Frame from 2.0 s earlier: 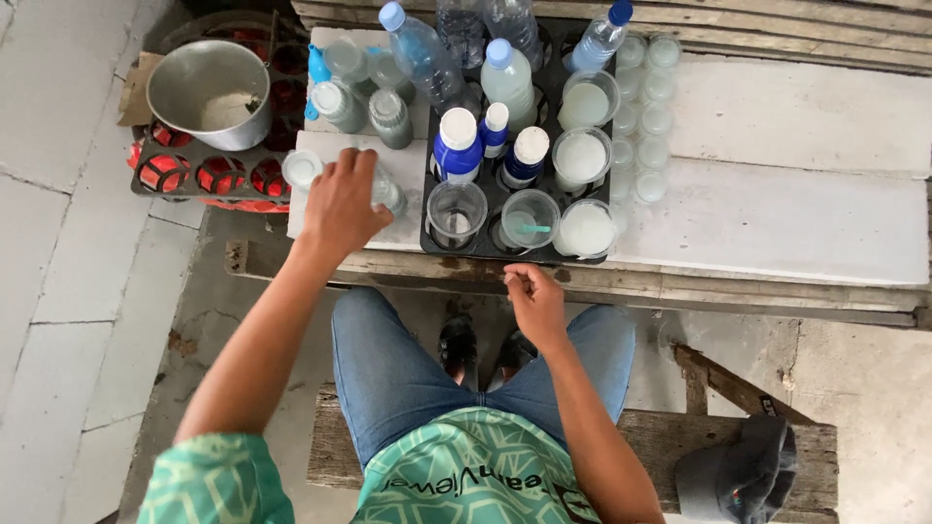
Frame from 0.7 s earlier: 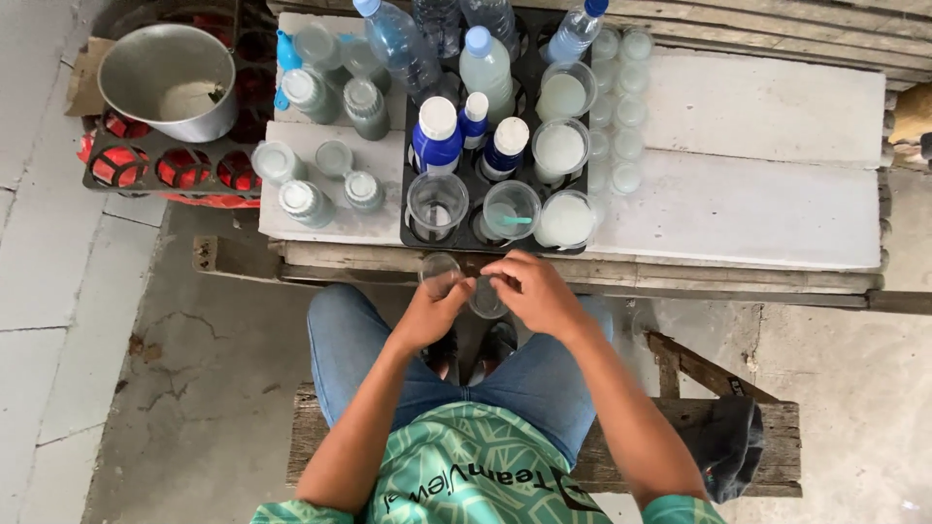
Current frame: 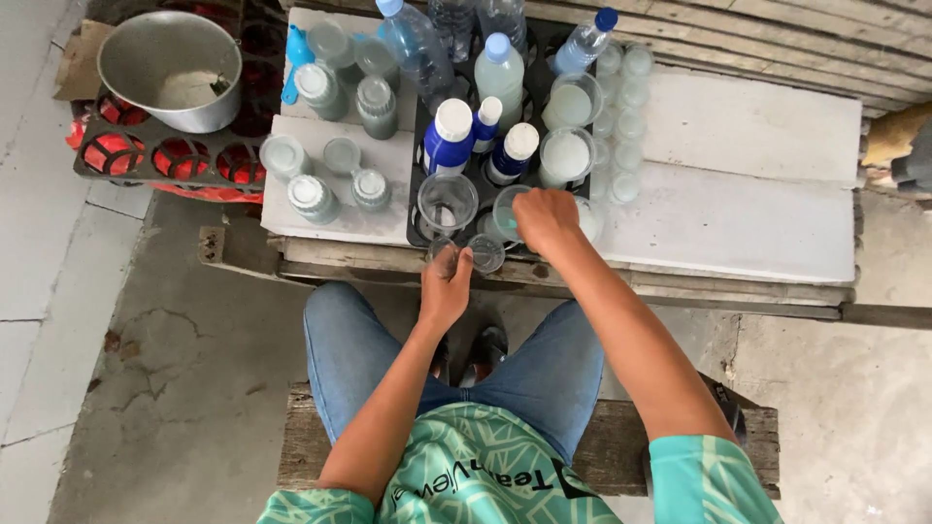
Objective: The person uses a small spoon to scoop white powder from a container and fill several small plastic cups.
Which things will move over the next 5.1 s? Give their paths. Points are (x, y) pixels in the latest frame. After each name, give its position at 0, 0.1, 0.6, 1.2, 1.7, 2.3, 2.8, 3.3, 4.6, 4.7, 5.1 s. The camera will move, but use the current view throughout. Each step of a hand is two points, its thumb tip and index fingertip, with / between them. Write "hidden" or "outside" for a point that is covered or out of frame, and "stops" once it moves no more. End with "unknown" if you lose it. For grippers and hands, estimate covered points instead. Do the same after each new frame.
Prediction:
right hand: (524, 222)/(534, 232) (526, 225)/(534, 232) (550, 218)/(551, 225) (543, 206)/(545, 210) (525, 209)/(531, 208) (523, 221)/(528, 219) (523, 210)/(523, 210) (522, 217)/(526, 229) (530, 221)/(531, 225) (525, 218)/(525, 221) (534, 207)/(529, 209)

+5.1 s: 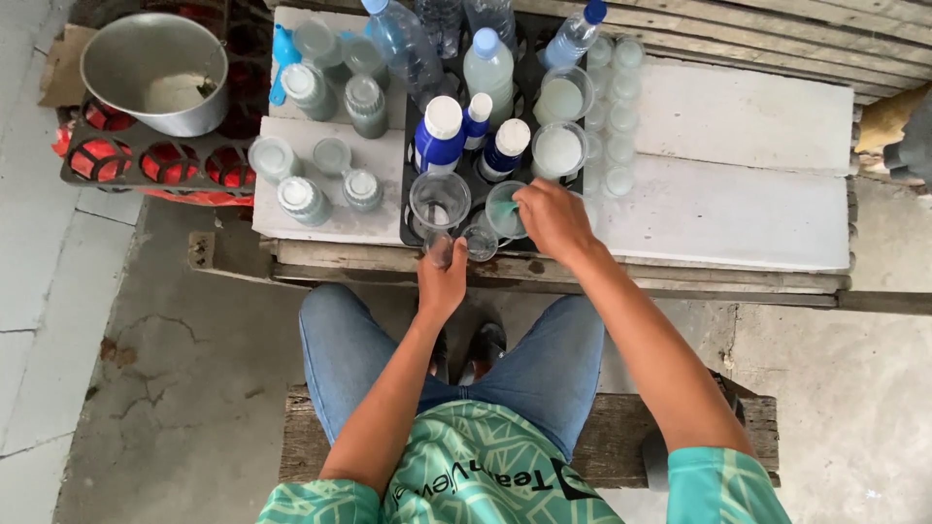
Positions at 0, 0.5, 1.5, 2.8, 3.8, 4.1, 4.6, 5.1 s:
teal plastic spoon: (505, 208) (508, 219) (521, 223) (513, 215) (515, 218) (532, 201) (505, 211) (519, 216)
right hand: (521, 202)/(517, 204) (524, 204)/(514, 206) (560, 212)/(551, 208) (534, 203)/(526, 200) (554, 213)/(549, 202) (571, 202)/(564, 191) (524, 204)/(513, 202) (547, 199)/(540, 195)

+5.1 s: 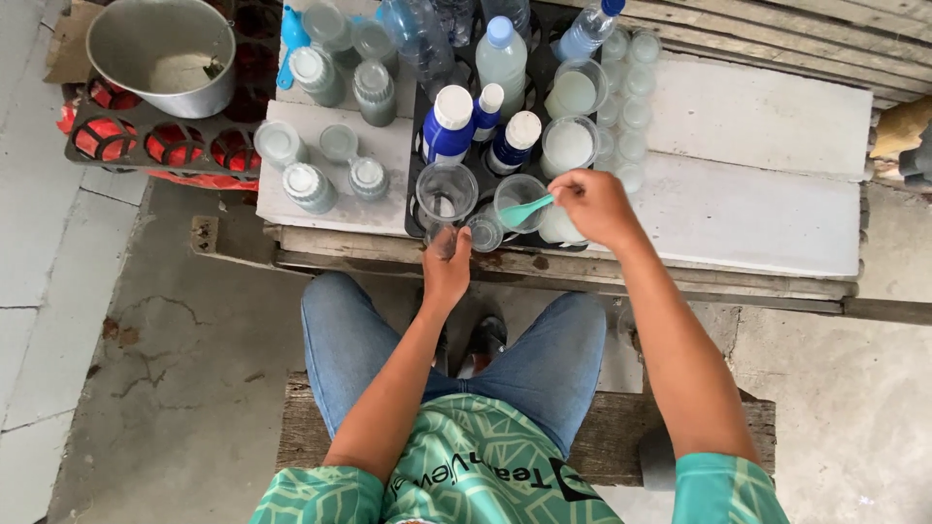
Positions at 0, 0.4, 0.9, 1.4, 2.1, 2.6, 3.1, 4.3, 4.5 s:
teal plastic spoon: (526, 210) (544, 206) (517, 212) (519, 198) (512, 218) (528, 209) (515, 218) (508, 202) (510, 214)
right hand: (556, 193)/(548, 189) (589, 189)/(582, 184) (556, 206)/(549, 199) (533, 200)/(529, 199) (516, 212)/(529, 217) (561, 193)/(561, 196) (551, 201)/(550, 203) (521, 201)/(521, 200) (516, 206)/(524, 210)

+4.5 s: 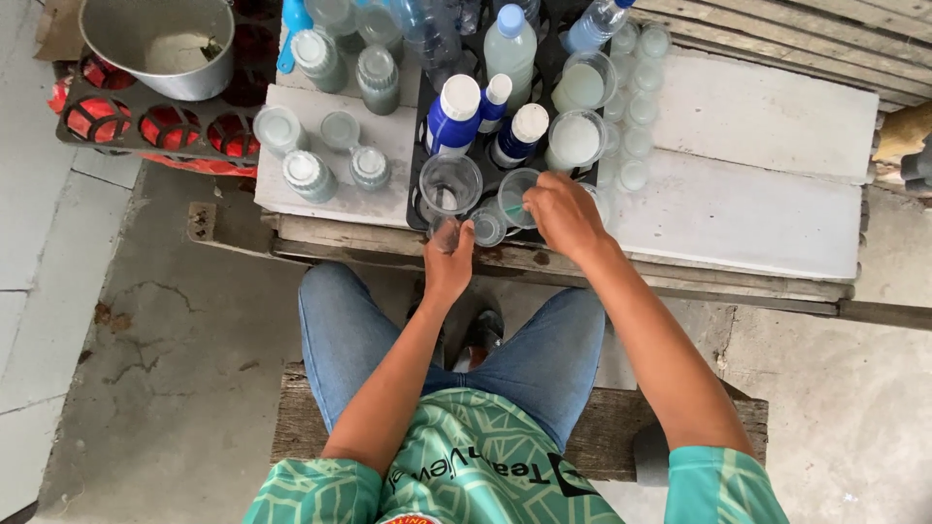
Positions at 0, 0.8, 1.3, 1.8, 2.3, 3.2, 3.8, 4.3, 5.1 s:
teal plastic spoon: (515, 208) (535, 205) (529, 207) (543, 189) (523, 205) (543, 202) (525, 200) (527, 188) (528, 206)
right hand: (522, 200)/(529, 205) (573, 192)/(570, 194) (572, 190)/(566, 193) (582, 182)/(578, 181) (529, 192)/(534, 197) (585, 187)/(581, 189) (563, 188)/(559, 187) (554, 192)/(542, 188) (557, 195)/(545, 192)

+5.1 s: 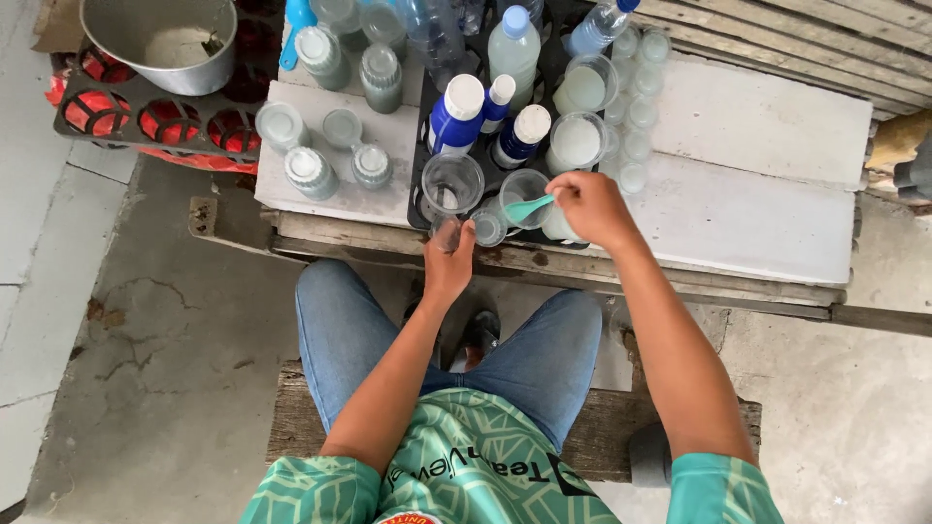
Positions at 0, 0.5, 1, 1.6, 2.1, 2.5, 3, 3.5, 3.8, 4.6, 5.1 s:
teal plastic spoon: (529, 207) (546, 200) (521, 212) (546, 189) (533, 190) (522, 209) (540, 205) (536, 207) (542, 194) (526, 210) (542, 205)
right hand: (557, 195)/(545, 192) (589, 189)/(577, 183) (557, 204)/(545, 199) (581, 186)/(571, 180) (557, 189)/(550, 186) (537, 202)/(532, 199) (583, 192)/(568, 187) (580, 195)/(566, 190) (584, 188)/(570, 181) (545, 197)/(536, 197) (589, 194)/(580, 189)

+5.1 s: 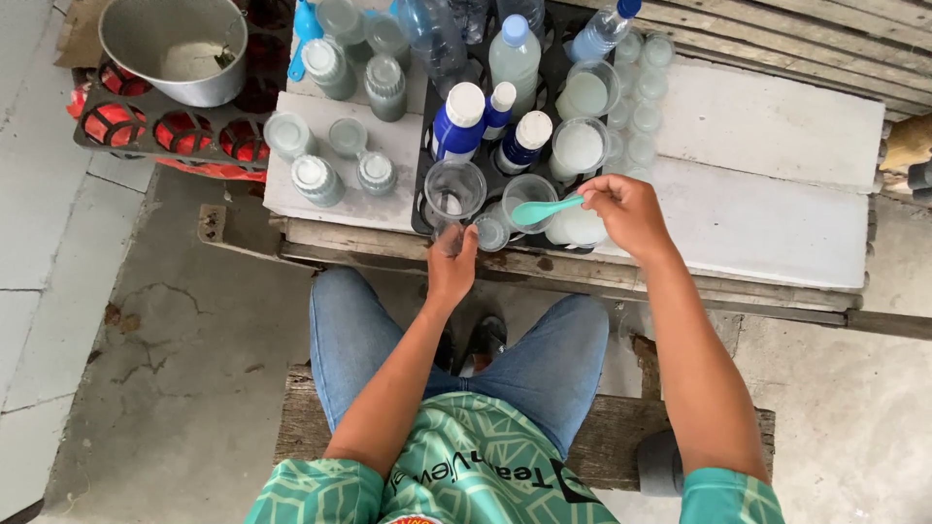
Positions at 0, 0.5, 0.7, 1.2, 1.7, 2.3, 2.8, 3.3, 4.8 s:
teal plastic spoon: (543, 210) (525, 206) (541, 186) (519, 209) (532, 211) (534, 214) (545, 191) (520, 214) (538, 192)
right hand: (590, 198)/(580, 193) (564, 203)/(556, 194) (582, 184)/(573, 177) (532, 204)/(526, 204) (563, 198)/(552, 194) (578, 205)/(567, 199) (580, 187)/(569, 181) (533, 205)/(524, 204) (575, 189)/(562, 182)

